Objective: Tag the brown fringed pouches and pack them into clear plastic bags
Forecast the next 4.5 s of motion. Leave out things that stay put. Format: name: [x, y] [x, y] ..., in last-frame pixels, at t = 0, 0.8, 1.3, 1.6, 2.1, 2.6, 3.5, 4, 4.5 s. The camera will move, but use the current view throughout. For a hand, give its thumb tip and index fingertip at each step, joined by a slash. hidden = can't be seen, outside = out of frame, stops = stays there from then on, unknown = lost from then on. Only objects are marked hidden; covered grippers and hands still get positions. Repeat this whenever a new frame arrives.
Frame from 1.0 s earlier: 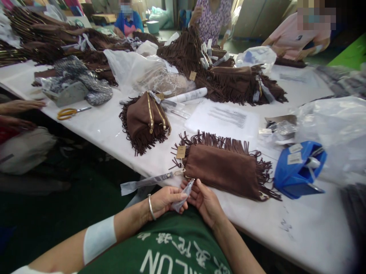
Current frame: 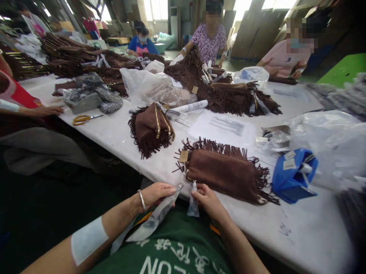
left hand: [177, 190]/[178, 194] [202, 190]/[197, 194] [193, 188]/[189, 195] [188, 183]/[188, 184] [192, 179]/[190, 178] [190, 189]/[187, 198] unknown
right hand: [192, 190]/[193, 188] [214, 190]/[211, 182] [206, 192]/[206, 184] [205, 195]/[204, 192] [209, 172]/[205, 168] [191, 187]/[190, 194] unknown

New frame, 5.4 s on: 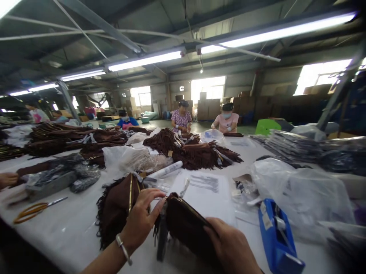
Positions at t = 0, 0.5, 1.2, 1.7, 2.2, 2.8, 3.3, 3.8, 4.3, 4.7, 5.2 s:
brown fringed pouch: [192, 227] [183, 233] [182, 249] [188, 240] [199, 243] [210, 244] [210, 235] [208, 204] [203, 254] [207, 253] [209, 253]
left hand: [164, 201]/[166, 197] [180, 204]/[178, 206] [182, 184]/[177, 181] [182, 203]/[183, 197] [187, 203]/[186, 199] [168, 214]/[170, 194] [175, 220]/[171, 220] [173, 230]/[179, 233] outside outside [149, 245]/[157, 233]
right hand: [209, 227]/[202, 225] [209, 238]/[201, 232] [208, 241]/[199, 238] [212, 236]/[202, 233] [218, 239]/[210, 238] [225, 239]/[219, 234] [224, 231]/[224, 223] [213, 236]/[204, 220] outside/[182, 256] outside/[176, 263] outside/[175, 271]

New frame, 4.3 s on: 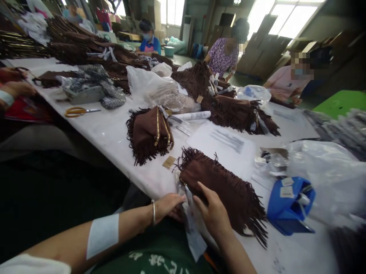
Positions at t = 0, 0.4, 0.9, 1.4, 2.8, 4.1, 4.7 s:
brown fringed pouch: [222, 190] [224, 190] [223, 190] [222, 191] [221, 196] [218, 195] [229, 198]
left hand: [189, 196]/[190, 205] [204, 210]/[198, 225] [170, 167]/[177, 162] [173, 161]/[175, 161] [187, 163]/[201, 175] [224, 222]/[240, 215] [229, 220]/[241, 221]
right hand: [201, 198]/[200, 184] [197, 198]/[193, 186] [191, 203]/[190, 189] [194, 203]/[191, 189] [205, 212]/[201, 201] [283, 265]/[267, 250] [289, 223]/[264, 202]

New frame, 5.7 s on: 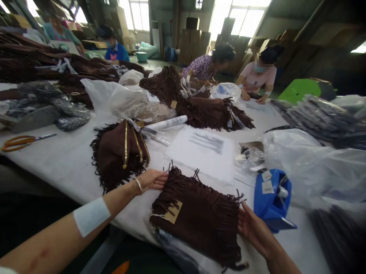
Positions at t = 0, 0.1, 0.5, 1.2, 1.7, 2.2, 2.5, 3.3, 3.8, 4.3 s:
brown fringed pouch: [199, 217] [199, 217] [196, 213] [195, 216] [191, 212] [194, 217] [192, 215] [197, 216] [195, 216] [190, 215]
left hand: [168, 173]/[168, 178] [171, 171]/[172, 177] [187, 171]/[190, 177] [178, 193]/[185, 194] [179, 187]/[186, 186] [182, 200]/[189, 198] [180, 185]/[185, 185] [189, 197]/[198, 191] [190, 198]/[198, 193] [190, 159]/[191, 160]
right hand: [241, 203]/[229, 206] [235, 196]/[224, 199] [219, 190]/[212, 184] [208, 171]/[207, 182] [187, 210]/[181, 193] [204, 180]/[199, 181] [182, 197]/[177, 190] [252, 210]/[236, 208] [217, 213]/[215, 196] [211, 214]/[209, 199]

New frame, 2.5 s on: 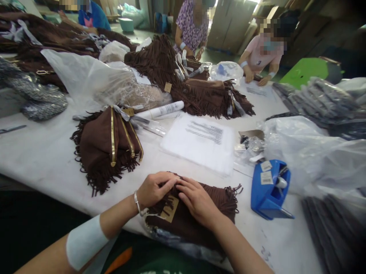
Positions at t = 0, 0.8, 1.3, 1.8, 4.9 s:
left hand: [177, 183]/[183, 182] [187, 192]/[196, 185] [189, 193]/[196, 187] [188, 152]/[188, 152] unknown
right hand: [179, 194]/[174, 186] [251, 202]/[234, 200] [216, 207]/[214, 190] [210, 209]/[208, 193] unknown

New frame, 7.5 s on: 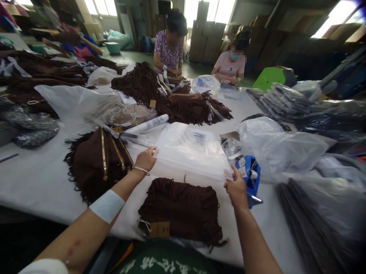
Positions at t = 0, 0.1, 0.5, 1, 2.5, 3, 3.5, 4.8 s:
brown fringed pouch: [180, 211] [180, 211] [180, 211] [179, 212] [175, 229] [186, 211] [184, 182] [186, 186]
clear plastic bag with printed text: [192, 152] [193, 153] [195, 164] [184, 174] [181, 224] [201, 195] [187, 194] [187, 191]
left hand: [158, 152]/[160, 150] [164, 159]/[166, 157] [170, 171]/[170, 169] [154, 182]/[156, 184] [127, 239]/[133, 226] [127, 169]/[137, 155] [135, 211]/[144, 193] [145, 216]/[159, 203]
right hand: [228, 173]/[231, 164] [226, 175]/[229, 168] [220, 192]/[213, 187] [214, 197]/[209, 191] [231, 254]/[229, 245] unknown

